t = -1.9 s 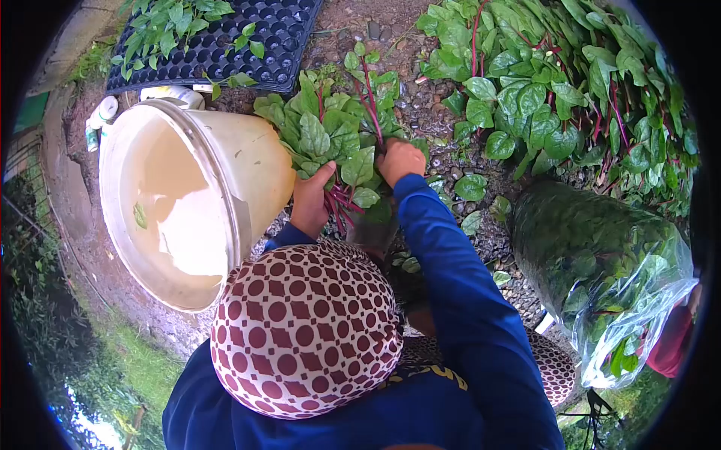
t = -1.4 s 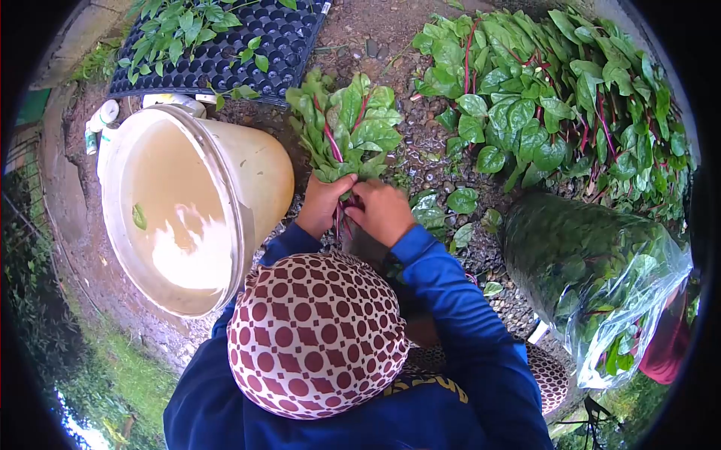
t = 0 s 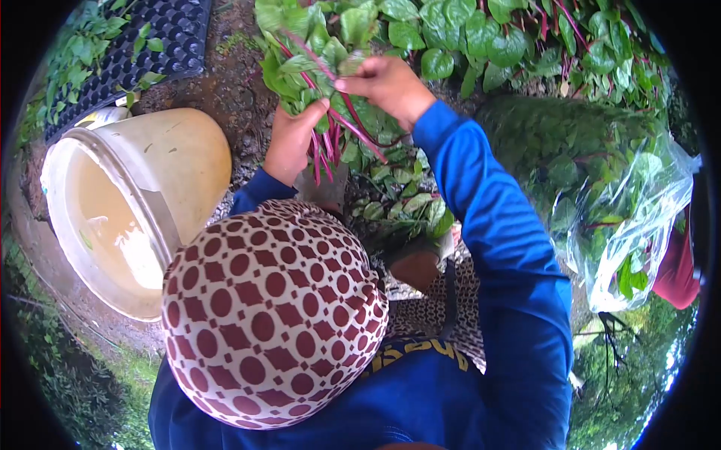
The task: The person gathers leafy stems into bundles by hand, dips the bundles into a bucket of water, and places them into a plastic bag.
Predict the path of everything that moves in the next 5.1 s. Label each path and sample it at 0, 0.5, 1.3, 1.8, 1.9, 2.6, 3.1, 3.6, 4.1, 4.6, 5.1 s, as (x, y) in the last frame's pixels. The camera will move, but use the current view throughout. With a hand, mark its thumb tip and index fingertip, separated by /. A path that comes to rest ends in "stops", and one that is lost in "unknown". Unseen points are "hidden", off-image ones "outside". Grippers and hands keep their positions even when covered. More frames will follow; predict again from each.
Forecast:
bundle of red-stemmed leafy greens: (310, 79) (281, 81) (288, 87) (309, 88) (299, 83) (321, 89) (324, 90) (260, 58) (268, 47) (267, 49) (262, 53)
single red leafy stem: (338, 84) (453, 74) (306, 60) hidden hidden hidden hidden hidden hidden hidden hidden
left hand: (324, 99)/(321, 81) (288, 104)/(292, 92) (321, 120)/(321, 102) (317, 125)/(318, 107) (305, 123)/(309, 107) (330, 137)/(330, 113) (329, 146)/(332, 127) (271, 89)/(273, 79) (293, 69)/(289, 56) (290, 71)/(287, 57) (287, 74)/(285, 61)
right hand: (336, 84)/(351, 87) (470, 42)/(459, 42) (313, 55)/(321, 60) (429, 12)/(435, 19) (429, 86)/(437, 84) outside outside outside outside (475, 7)/outside (496, 10)/outside

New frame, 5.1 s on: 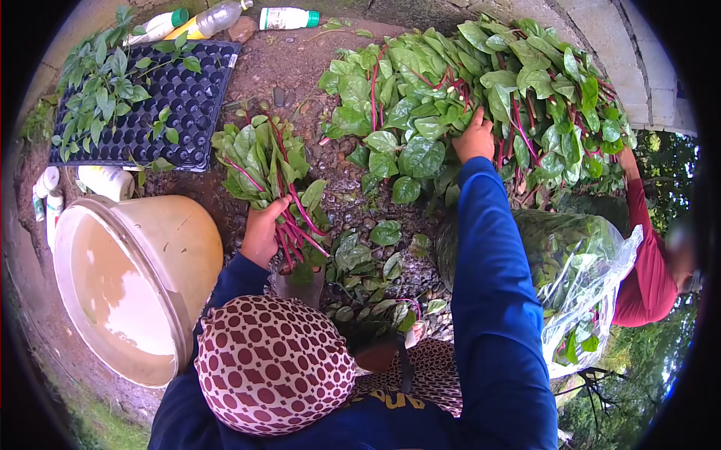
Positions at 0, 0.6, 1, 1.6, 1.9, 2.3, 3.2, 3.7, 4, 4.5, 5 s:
bundle of red-stemmed leafy greens: (265, 174) (267, 179) (263, 189) (273, 200) (280, 196) (290, 200) (288, 196) (296, 201) (311, 205) (318, 197) (317, 185)
handful of leafy stems: (434, 118) (446, 127) (419, 159) (379, 183) (377, 204) (377, 204) (377, 204) (365, 202) (367, 210) hidden hidden
left hand: (284, 199)/(283, 184) (285, 207)/(284, 193) (286, 217)/(281, 200) (299, 232)/(298, 217) (304, 230)/(304, 219) (305, 230)/(305, 213) (305, 229)/(303, 216) (319, 236)/(306, 214) (321, 237)/(302, 214) (318, 238)/(302, 215) (294, 210)/(333, 206)
right hand: (462, 136)/(481, 109) (482, 137)/(482, 124) (435, 213)/(444, 183) (352, 209)/(362, 206) (338, 231)/(344, 229) (389, 205)/(398, 199) (318, 283)/(324, 262) (381, 234)/(400, 202) (393, 227)/(388, 207) (367, 212)/(371, 185) (323, 255)/(331, 211)

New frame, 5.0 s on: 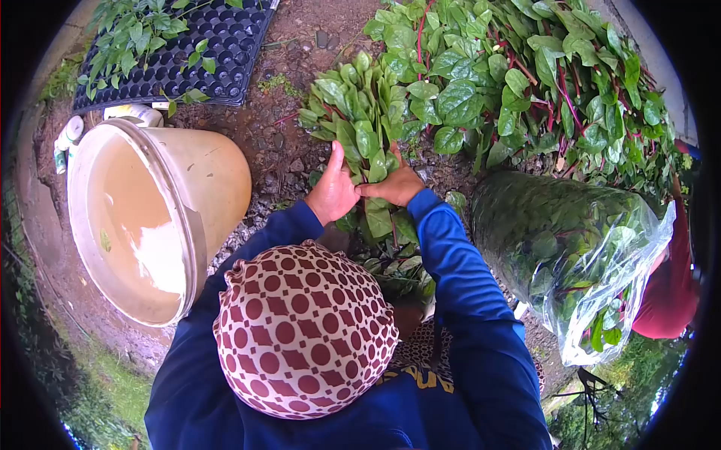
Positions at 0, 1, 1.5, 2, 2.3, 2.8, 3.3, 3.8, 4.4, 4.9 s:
bundle of red-stemmed leafy greens: (358, 121) (474, 120) (35, 229) (158, 220) (97, 279) (102, 292) (62, 316) hidden (647, 277) (620, 285)
left hand: (333, 141)/(374, 144) (399, 228)/(409, 159) (271, 268)/(267, 243) (276, 311)/(273, 285) (172, 402)/(169, 391) (86, 301)/(79, 297) (72, 274)/(68, 267) (667, 351)/(671, 241) (686, 184)/(682, 195) unknown
right hand: (358, 196)/(369, 153) (454, 162)/(444, 152) unknown

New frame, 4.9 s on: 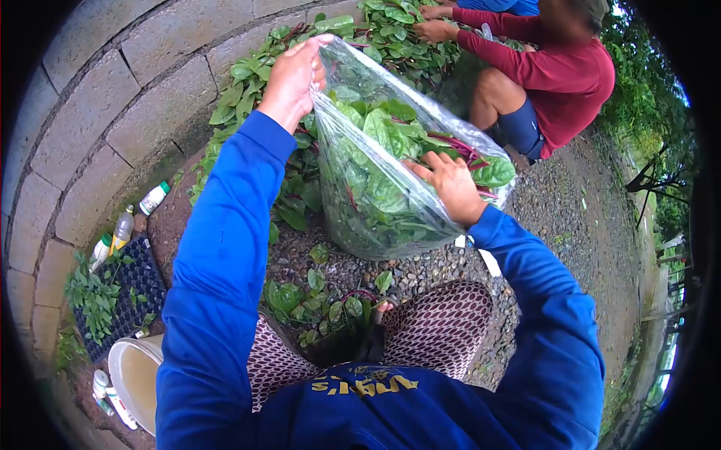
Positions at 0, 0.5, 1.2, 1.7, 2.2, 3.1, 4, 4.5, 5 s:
bundle of red-stemmed leafy greens: (406, 148) (367, 153) hidden hidden hidden (376, 170) hidden hidden hidden
clear plastic bag of greens: (394, 174) (366, 184) stops
handful of leafy stems: hidden hidden (200, 103) (258, 83) (263, 84) (200, 173) (208, 274) (223, 283) (223, 283)
left hand: (318, 39)/(331, 40) (188, 164)/(196, 156) (203, 214)/(204, 213) (210, 164)/(214, 160) (230, 169)/(234, 164) (198, 280)/(205, 271) (198, 290)/(192, 285) (184, 279)/(166, 277) (186, 229)/(186, 237)
right hand: (429, 182)/(404, 161) (411, 209)/(386, 147) (196, 164)/(193, 143) (277, 90)/(277, 49) (296, 86)/(284, 56) (233, 168)/(219, 153) (240, 279)/(241, 261) (205, 215)/(209, 190) (196, 228)/(209, 221)

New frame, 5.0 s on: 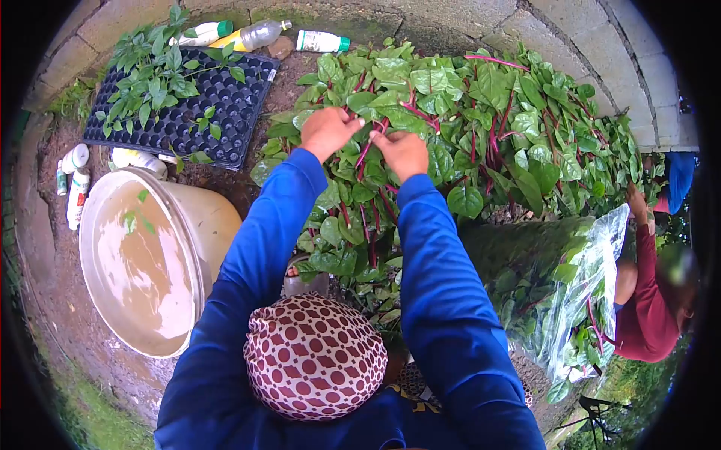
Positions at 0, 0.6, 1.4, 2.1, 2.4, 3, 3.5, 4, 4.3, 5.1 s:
bundle of red-stemmed leafy greens: (377, 112) (370, 181) (281, 190) (289, 181) (303, 190) (300, 191) (303, 192) (289, 186) (281, 186) (282, 189)
single red leafy stem: hidden hidden (383, 121) (422, 172) (332, 172) hidden hidden hidden hidden hidden
left hand: (360, 122)/(345, 126) (360, 221)/(359, 221) (297, 233)/(301, 230) (306, 219)/(308, 213) (337, 223)/(338, 216) (322, 209)/(329, 204) (329, 215)/(340, 207) (309, 219)/(313, 216) (307, 217)/(310, 216) (313, 214)/(318, 210)
right hand: (376, 137)/(392, 143) (366, 240)/(372, 236) (375, 111)/(386, 111) (439, 201)/(439, 195) (351, 238)/(356, 214) (354, 258)/(355, 248) (342, 249)/(357, 217) (359, 226)/(363, 222) (327, 216)/(323, 207) (368, 179)/(370, 174)

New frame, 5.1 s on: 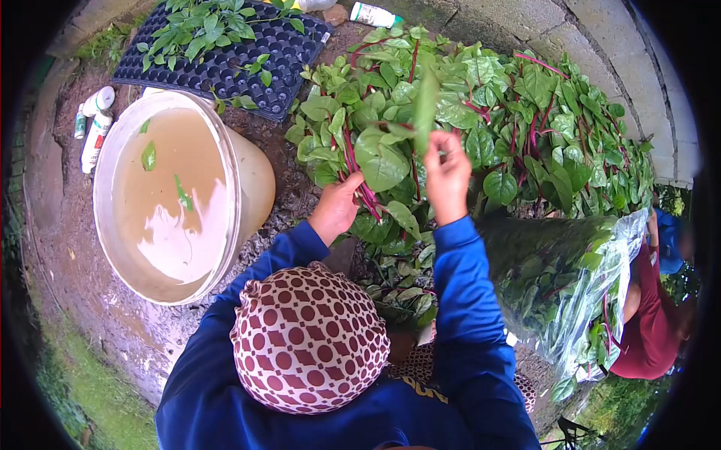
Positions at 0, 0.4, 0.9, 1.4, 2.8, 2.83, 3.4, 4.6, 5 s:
bundle of red-stemmed leafy greens: (332, 141) (336, 145) (358, 142) (336, 122) (353, 130) (354, 129) (354, 123) (355, 133) (357, 142)
single red leafy stem: (397, 141) (498, 72) (375, 159) hidden hidden hidden hidden hidden hidden
single red leafy stem: hidden hidden hidden hidden (499, 81) (499, 81) (499, 81) (481, 93) (413, 153)
left hand: (361, 171)/(365, 167) (361, 177)/(362, 179) (377, 170)/(386, 177) (341, 134)/(349, 136) (373, 164)/(373, 158) (374, 163)/(375, 157) (377, 160)/(379, 156) (378, 159)/(383, 158) (387, 183)/(384, 180)
right hand: (426, 142)/(427, 138) (475, 114)/(486, 111) (381, 213)/(383, 204) (416, 302)/(422, 287) (470, 117)/(458, 129) (470, 113)/(459, 123) (394, 180)/(400, 176) (474, 129)/(477, 113) (401, 198)/(414, 167)

